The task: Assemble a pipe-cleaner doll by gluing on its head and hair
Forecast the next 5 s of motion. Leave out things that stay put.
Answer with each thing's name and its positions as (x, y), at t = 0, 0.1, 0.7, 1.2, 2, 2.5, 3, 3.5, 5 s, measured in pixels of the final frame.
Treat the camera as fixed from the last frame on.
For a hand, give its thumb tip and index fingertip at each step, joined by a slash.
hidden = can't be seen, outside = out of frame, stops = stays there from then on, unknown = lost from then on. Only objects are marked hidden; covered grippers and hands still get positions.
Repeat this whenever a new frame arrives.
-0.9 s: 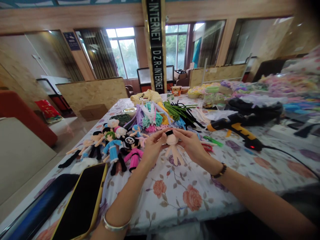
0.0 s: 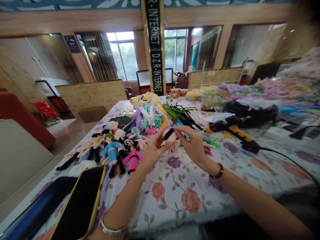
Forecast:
peach pipe-cleaner doll: (170, 137) (170, 137) (166, 140) (165, 144) (165, 145) (167, 145) (168, 146) (167, 143) (157, 144)
left hand: (174, 143)/(169, 126) (174, 144)/(169, 126) (165, 144)/(164, 131) (163, 146)/(166, 135) (169, 152)/(166, 141) (169, 150)/(163, 138) (172, 150)/(166, 133) (174, 147)/(166, 129) (159, 144)/(155, 131)
right hand: (176, 131)/(171, 129) (175, 132)/(170, 129) (167, 148)/(167, 132) (167, 151)/(165, 135) (166, 155)/(170, 132) (165, 154)/(171, 127) (172, 135)/(168, 136) (173, 133)/(172, 133) (172, 139)/(168, 140)

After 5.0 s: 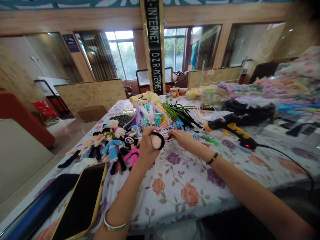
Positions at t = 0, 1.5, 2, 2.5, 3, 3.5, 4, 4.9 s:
peach pipe-cleaner doll: (157, 141) (173, 138) (174, 139) (175, 139) (174, 138) (175, 134) (175, 132) (166, 135)
left hand: (159, 141)/(155, 128) (168, 136)/(167, 136) (171, 138)/(172, 141) (171, 138)/(171, 141) (170, 138)/(170, 137) (170, 137)/(168, 138) (170, 138)/(166, 135) (166, 136)/(162, 122)
right hand: (171, 137)/(167, 138) (177, 133)/(168, 130) (173, 139)/(168, 130) (175, 140)/(168, 130) (174, 141)/(169, 128) (172, 140)/(171, 126) (171, 140)/(174, 117) (174, 131)/(169, 125)

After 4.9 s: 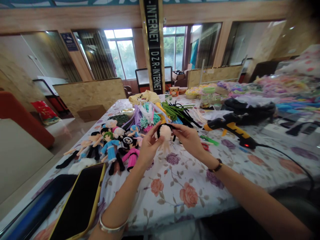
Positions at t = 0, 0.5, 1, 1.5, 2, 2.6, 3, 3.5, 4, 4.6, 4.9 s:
black pipe cleaner piece: (173, 127) (177, 129) (172, 131) (171, 131) (170, 132) (178, 138) (186, 130) (174, 129) (174, 135) stops
left hand: (165, 136)/(161, 122) (171, 143)/(160, 127) (168, 140)/(157, 126) (169, 141)/(161, 127) (169, 142)/(159, 125) (167, 143)/(167, 128) (171, 143)/(165, 127) (165, 136)/(158, 126) (170, 140)/(165, 125) (166, 135)/(164, 127) (162, 134)/(159, 128)
right hand: (173, 131)/(168, 125) (176, 130)/(171, 127) (177, 130)/(174, 133) (175, 133)/(173, 132) (172, 134)/(168, 132) (170, 137)/(169, 132) (181, 125)/(178, 130) (176, 126)/(175, 133) (175, 131)/(175, 134) (175, 134)/(175, 135) (174, 134)/(173, 137)

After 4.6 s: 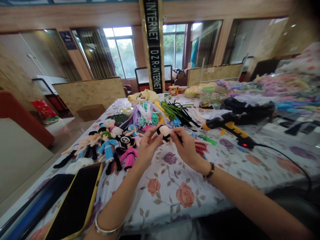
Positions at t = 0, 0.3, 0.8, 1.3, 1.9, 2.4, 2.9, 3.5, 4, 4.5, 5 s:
peach pipe-cleaner doll: (164, 134) (162, 132) (162, 134) (162, 134) (159, 133) (159, 133) (147, 130) (156, 132) (160, 133) stops
black pipe cleaner piece: (171, 136) (170, 135) (169, 135) (168, 136) (168, 135) (167, 137) (162, 129) (169, 134) (167, 135) (166, 139) (165, 139)
left hand: (163, 135)/(161, 126) (159, 134)/(156, 128) (163, 137)/(159, 126) (162, 136)/(158, 126) (165, 139)/(164, 134) (164, 138)/(164, 137) (149, 131)/(147, 132) (163, 137)/(160, 134) (164, 138)/(158, 124) (166, 142)/(160, 127) (162, 137)/(160, 126)
right hand: (172, 133)/(172, 135) (171, 134)/(170, 137) (171, 134)/(171, 138) (170, 136)/(170, 139) (172, 133)/(170, 138) (170, 134)/(171, 144) (174, 125)/(172, 138) (177, 122)/(175, 127) (168, 136)/(166, 137) (169, 139)/(167, 139) (168, 140)/(165, 142)

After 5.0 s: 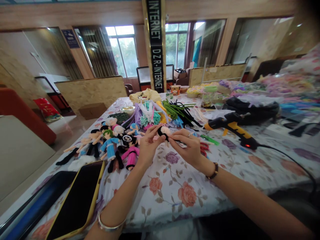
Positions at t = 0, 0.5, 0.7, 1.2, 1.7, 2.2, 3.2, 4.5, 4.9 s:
left hand: (165, 136)/(162, 124) (163, 134)/(162, 124) (161, 131)/(160, 123) (157, 128)/(158, 122) (159, 129)/(158, 124) (167, 137)/(161, 122) (164, 134)/(160, 123) (159, 131)/(158, 124) (156, 130)/(157, 124)
right hand: (171, 139)/(168, 140) (170, 140)/(166, 141) (171, 137)/(166, 136) (170, 134)/(171, 135) (170, 136)/(169, 135) (173, 135)/(169, 134) (173, 136)/(171, 137) (169, 138)/(165, 136) (169, 135)/(170, 135)

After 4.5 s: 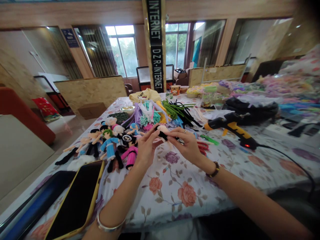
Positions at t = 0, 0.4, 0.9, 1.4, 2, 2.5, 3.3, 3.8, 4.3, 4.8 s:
left hand: (159, 130)/(158, 124) (156, 130)/(157, 124) (154, 129)/(156, 125) (154, 129)/(158, 126) (154, 130)/(157, 129) (154, 131)/(156, 131) (154, 131)/(157, 131) (155, 131)/(157, 131) (158, 130)/(158, 128) (159, 131)/(160, 129)
right hand: (169, 138)/(165, 136) (169, 135)/(170, 135) (170, 133)/(171, 134) (171, 134)/(170, 134) (171, 134)/(170, 135) (171, 135)/(170, 135) (171, 135)/(170, 137) (172, 137)/(171, 139) (173, 139)/(172, 141) (174, 139)/(178, 143)

